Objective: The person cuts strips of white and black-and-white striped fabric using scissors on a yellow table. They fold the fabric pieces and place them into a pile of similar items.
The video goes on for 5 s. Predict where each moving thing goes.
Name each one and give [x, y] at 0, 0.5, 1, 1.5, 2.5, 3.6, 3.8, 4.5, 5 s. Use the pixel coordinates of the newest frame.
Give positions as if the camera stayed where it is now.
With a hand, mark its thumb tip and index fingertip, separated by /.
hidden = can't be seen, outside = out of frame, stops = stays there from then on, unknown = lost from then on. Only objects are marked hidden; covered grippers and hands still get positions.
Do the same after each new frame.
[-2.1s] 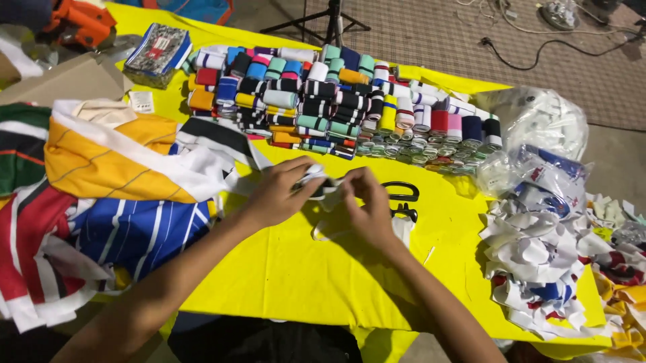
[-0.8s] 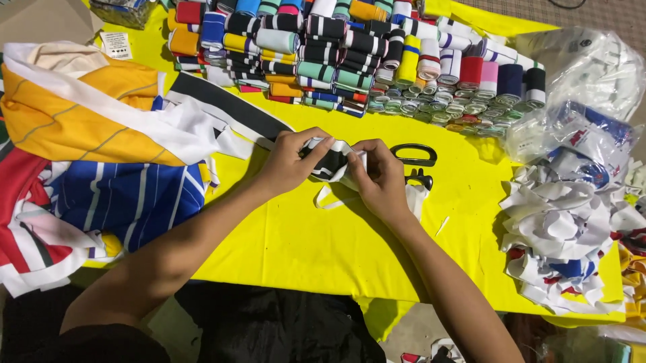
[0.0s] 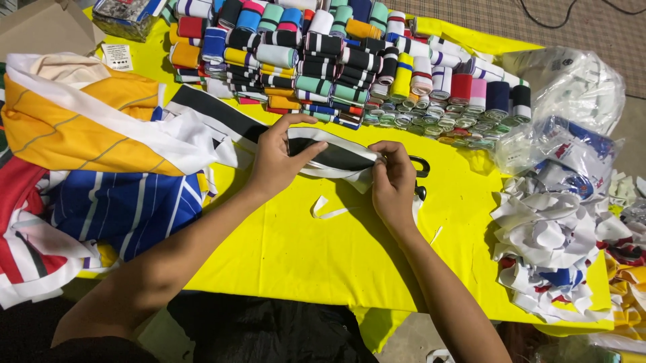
black-and-white striped fabric strip: [331, 155] [341, 160] [346, 165] [335, 176] [312, 178] [342, 174] [338, 174] [324, 170] [322, 175]
left hand: [323, 147]/[314, 121] [323, 142]/[317, 120] [322, 156]/[328, 158] [337, 169]/[343, 170] [304, 130]/[322, 135] [326, 148]/[350, 152] [334, 168]/[335, 143] [325, 142]/[319, 114] [328, 148]/[320, 114]
right hand: [380, 162]/[372, 148] [394, 159]/[385, 154] [406, 152]/[403, 160] [374, 162]/[343, 152] [355, 171]/[344, 172] [345, 176]/[345, 138] [337, 187]/[339, 151] [327, 202]/[324, 192] [327, 201]/[327, 202]

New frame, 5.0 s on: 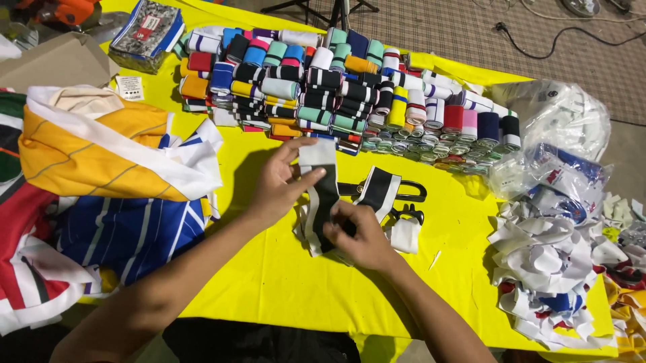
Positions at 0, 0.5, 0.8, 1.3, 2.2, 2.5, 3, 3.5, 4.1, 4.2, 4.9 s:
black-and-white striped fabric strip: [322, 202] [336, 216] [335, 220] [320, 227] [306, 214] [313, 229] [309, 219] [311, 217] [288, 195] [287, 198] [304, 213]
large black scissors: [402, 198] [402, 198] [402, 198] [402, 198] [370, 189] [368, 193] [348, 198] [351, 207] [359, 207] stops
left hand: [328, 177]/[321, 144] [343, 216]/[337, 154] [331, 201]/[338, 174] [331, 208]/[339, 189] [315, 181]/[321, 159] [324, 201]/[333, 193] [367, 243]/[375, 244] [374, 244]/[386, 243] [290, 162]/[295, 121] [285, 166]/[294, 118] [306, 207]/[325, 160]
right hand: [327, 228]/[327, 228] [347, 193]/[346, 197] [348, 193]/[348, 195] [375, 218]/[370, 206] [402, 223]/[397, 195] [388, 232]/[388, 208] [375, 243]/[377, 218] [377, 245]/[370, 227] [382, 248]/[387, 242] [404, 252]/[394, 219] [401, 244]/[393, 219]

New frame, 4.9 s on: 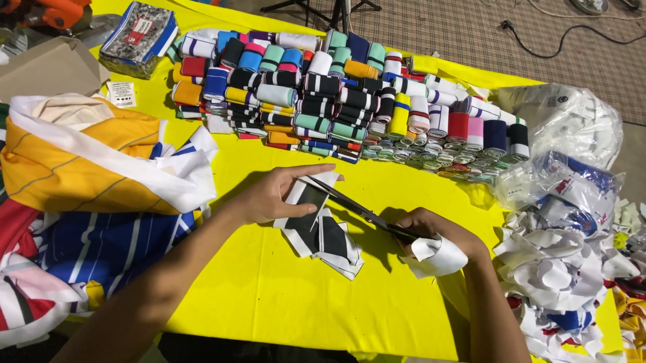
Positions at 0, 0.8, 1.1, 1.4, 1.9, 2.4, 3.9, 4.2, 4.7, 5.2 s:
left hand: [313, 216]/[332, 167] [320, 218]/[333, 169] [319, 220]/[332, 171] [319, 221]/[332, 172] [319, 223]/[333, 174] [312, 222]/[326, 174] [323, 228]/[341, 176] stops
right hand: [409, 251]/[400, 225] [407, 246]/[400, 227] [407, 246]/[402, 228] [407, 245]/[402, 229] [405, 246]/[401, 233] [404, 248]/[401, 237] [398, 250]/[399, 250] [396, 248]/[399, 250] stops

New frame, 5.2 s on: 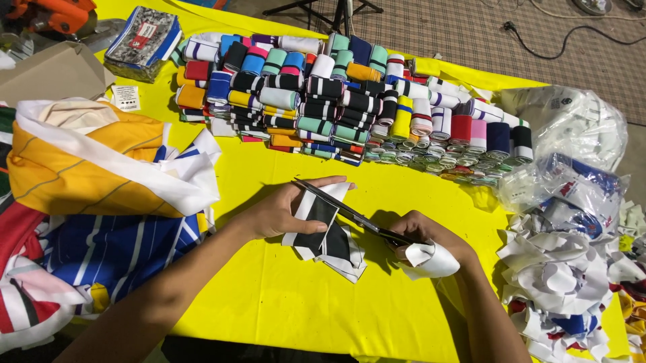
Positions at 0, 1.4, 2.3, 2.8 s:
black-and-white striped fabric strip: [317, 230] [318, 234] [330, 246] [335, 245]
large black scissors: [360, 220] [370, 213] [309, 176] [315, 174]
left hand: [320, 235]/[339, 184] [320, 209]/[331, 169] [330, 224]/[347, 225] [336, 223]/[344, 214]
right hand: [393, 252]/[401, 260] [385, 242]/[398, 249] [338, 210]/[334, 190] [348, 228]/[343, 212]

